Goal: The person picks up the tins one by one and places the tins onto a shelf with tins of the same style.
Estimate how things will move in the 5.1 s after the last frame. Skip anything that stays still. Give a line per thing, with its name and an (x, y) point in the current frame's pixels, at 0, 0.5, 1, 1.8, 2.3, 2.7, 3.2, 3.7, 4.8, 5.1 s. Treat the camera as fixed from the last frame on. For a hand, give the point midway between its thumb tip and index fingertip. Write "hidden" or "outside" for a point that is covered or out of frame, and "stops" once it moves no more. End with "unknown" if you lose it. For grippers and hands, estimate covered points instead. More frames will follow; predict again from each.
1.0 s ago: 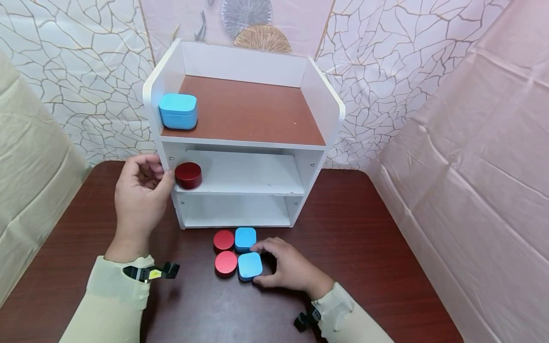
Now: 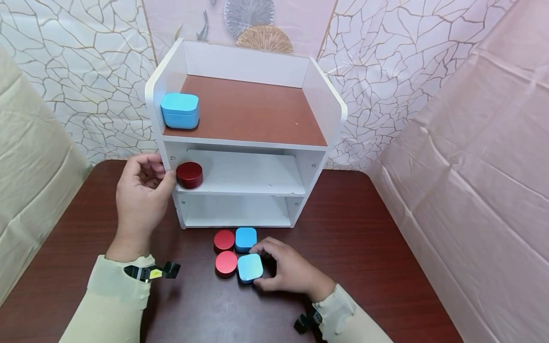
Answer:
light blue square tin: (250, 269) (250, 268) (249, 267) (243, 268) (242, 260) (243, 252) (246, 237) (249, 221) (251, 183) (252, 172)
right hand: (258, 266) (259, 266) (258, 266) (252, 266) (251, 259) (252, 250) (254, 235) (258, 220) (261, 181) (261, 171)

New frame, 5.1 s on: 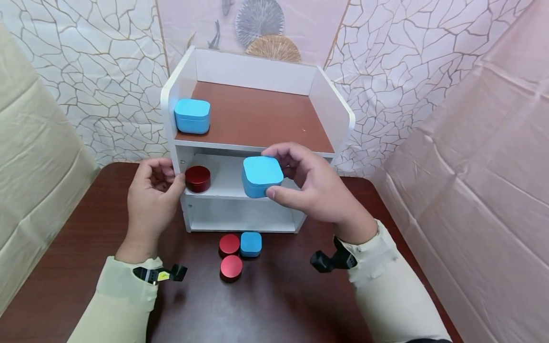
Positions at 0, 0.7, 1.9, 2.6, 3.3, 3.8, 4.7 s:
light blue square tin: (262, 176) (262, 152) (256, 123) (251, 117) (246, 120) stops
right hand: (272, 175) (271, 150) (266, 122) (262, 114) (257, 117) (256, 120) (255, 122)

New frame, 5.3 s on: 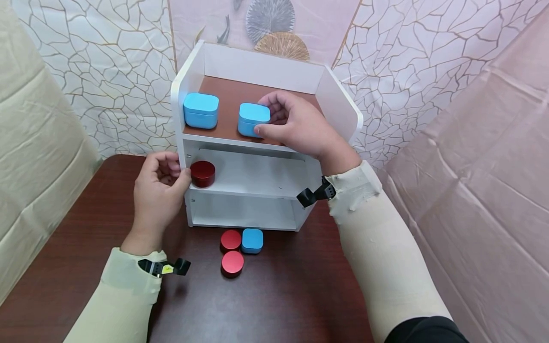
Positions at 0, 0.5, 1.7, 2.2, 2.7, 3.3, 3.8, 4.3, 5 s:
right hand: (264, 120) (262, 117) (269, 107) (278, 108) (281, 117) (282, 134) (285, 151) (287, 171) (276, 190)

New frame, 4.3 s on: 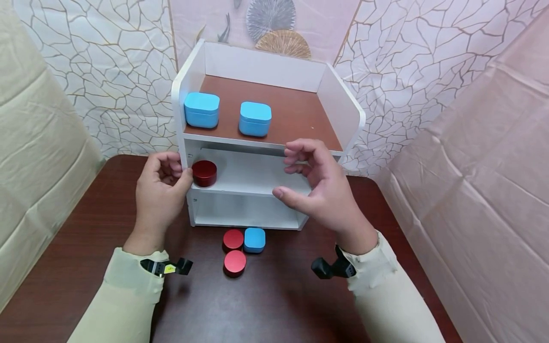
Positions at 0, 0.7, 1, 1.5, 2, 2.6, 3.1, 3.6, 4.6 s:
right hand: (288, 170) (278, 190) (272, 199) (271, 205) (269, 209) (268, 215) (266, 219) (267, 221) (265, 231)

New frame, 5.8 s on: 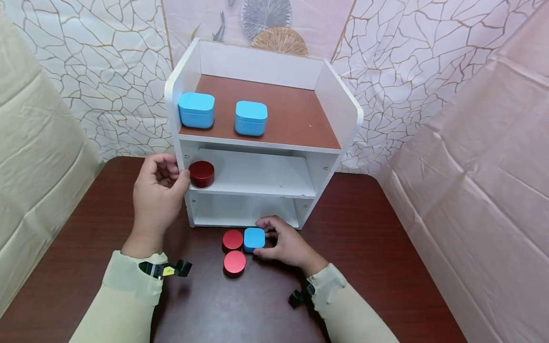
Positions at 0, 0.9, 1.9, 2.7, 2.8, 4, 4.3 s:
light blue square tin: (254, 240) (254, 240) (256, 241) (260, 243) (260, 243) (265, 242) (266, 241)

